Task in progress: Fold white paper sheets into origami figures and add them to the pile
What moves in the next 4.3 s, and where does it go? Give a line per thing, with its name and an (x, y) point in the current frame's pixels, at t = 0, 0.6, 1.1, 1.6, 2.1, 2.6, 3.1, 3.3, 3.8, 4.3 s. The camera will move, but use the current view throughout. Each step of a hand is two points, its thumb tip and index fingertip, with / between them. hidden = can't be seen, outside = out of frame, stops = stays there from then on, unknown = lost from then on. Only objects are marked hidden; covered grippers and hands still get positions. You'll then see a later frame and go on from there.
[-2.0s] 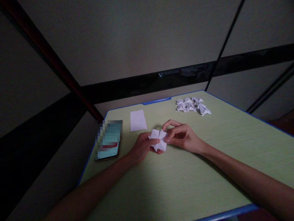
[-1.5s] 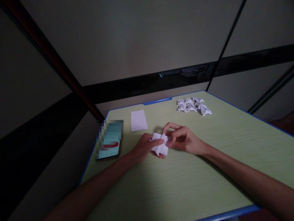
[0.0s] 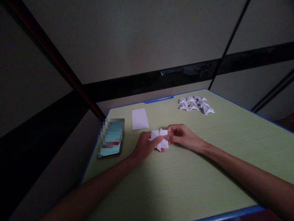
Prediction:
left hand: (164, 137)/(165, 143) (166, 139)/(167, 144) (165, 140)/(168, 145) (165, 140)/(165, 145) (164, 138)/(164, 143) (157, 135)/(162, 136) (153, 142)/(167, 144) (152, 143)/(168, 146) (153, 142)/(166, 145) (155, 141)/(165, 144)
right hand: (164, 140)/(169, 139) (165, 140)/(172, 144) (166, 139)/(174, 143) (168, 140)/(173, 143) (169, 136)/(171, 137) (170, 135)/(170, 138) (168, 145)/(165, 146) (168, 143)/(166, 146) (167, 140)/(167, 143) (167, 139)/(167, 141)

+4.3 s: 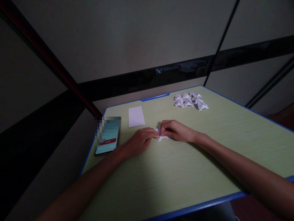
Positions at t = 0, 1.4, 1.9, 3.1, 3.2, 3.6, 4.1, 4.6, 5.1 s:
left hand: (151, 137)/(160, 140) (149, 139)/(163, 141) (151, 140)/(163, 141) (151, 141)/(164, 140) (151, 141)/(163, 140) (156, 142)/(166, 140) (149, 141)/(163, 140) (150, 141)/(164, 140) (154, 143)/(167, 139)
right hand: (161, 135)/(162, 137) (163, 136)/(165, 133) (165, 136)/(166, 132) (162, 132)/(167, 132) (162, 133)/(168, 133) (164, 135)/(166, 134) (164, 135)/(167, 134) (168, 136)/(168, 134) (166, 131)/(168, 128)

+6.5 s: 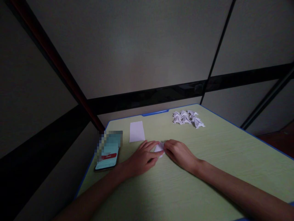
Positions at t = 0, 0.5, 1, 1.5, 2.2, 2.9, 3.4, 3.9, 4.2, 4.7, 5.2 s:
left hand: (155, 159)/(165, 153) (156, 158)/(164, 154) (156, 158)/(164, 154) (156, 159)/(167, 154) (159, 155)/(164, 154) (155, 156)/(164, 153) (159, 169)/(165, 154) (159, 169)/(161, 150) (161, 167)/(161, 149) (160, 165)/(162, 148) (160, 165)/(163, 149)

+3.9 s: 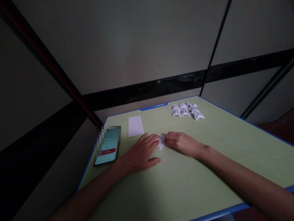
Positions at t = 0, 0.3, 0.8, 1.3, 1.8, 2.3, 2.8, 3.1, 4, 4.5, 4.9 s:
right hand: (166, 146)/(167, 146) (165, 145)/(167, 146) (166, 146)/(167, 146) (166, 144)/(167, 145) (167, 146)/(167, 147) (172, 147)/(168, 149) (170, 151)/(165, 144) (166, 150)/(163, 143) (171, 151)/(172, 150) (172, 151)/(171, 149) (168, 149)/(165, 143)

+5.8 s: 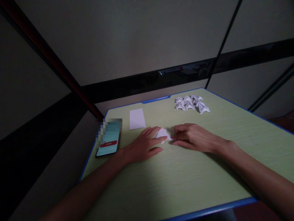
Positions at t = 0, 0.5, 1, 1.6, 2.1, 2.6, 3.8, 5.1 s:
folded white origami paper: (163, 134) (164, 139) (164, 139) (164, 139) (165, 141) (167, 142) stops
left hand: (161, 150)/(168, 138) (163, 149)/(166, 139) (158, 152)/(166, 141) (160, 149)/(165, 141) (162, 157)/(168, 145) (162, 166)/(170, 150) (162, 163)/(168, 153) (163, 162)/(171, 152)
right hand: (175, 144)/(179, 144) (172, 148)/(167, 141) (173, 143)/(167, 141) (174, 144)/(167, 143) (173, 141)/(170, 148) (175, 143)/(174, 147) (172, 139)/(172, 143) (172, 137)/(172, 141)

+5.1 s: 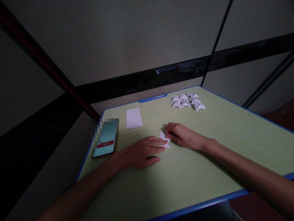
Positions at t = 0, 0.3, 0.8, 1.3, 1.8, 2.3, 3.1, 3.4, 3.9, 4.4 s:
left hand: (160, 160)/(167, 150) (160, 161)/(167, 151) (162, 158)/(170, 149) (161, 157)/(171, 146) (162, 156)/(171, 144) (161, 157)/(169, 141) (162, 157)/(168, 141) (162, 157)/(167, 145) (162, 157)/(167, 140) (161, 158)/(166, 141)
right hand: (168, 136)/(168, 140) (167, 135)/(168, 139) (166, 135)/(170, 132) (168, 132)/(174, 133) (168, 132)/(175, 133) (167, 137)/(174, 138) (166, 140)/(171, 143) (163, 147)/(171, 148) (167, 134)/(174, 138) (165, 141)/(173, 143)

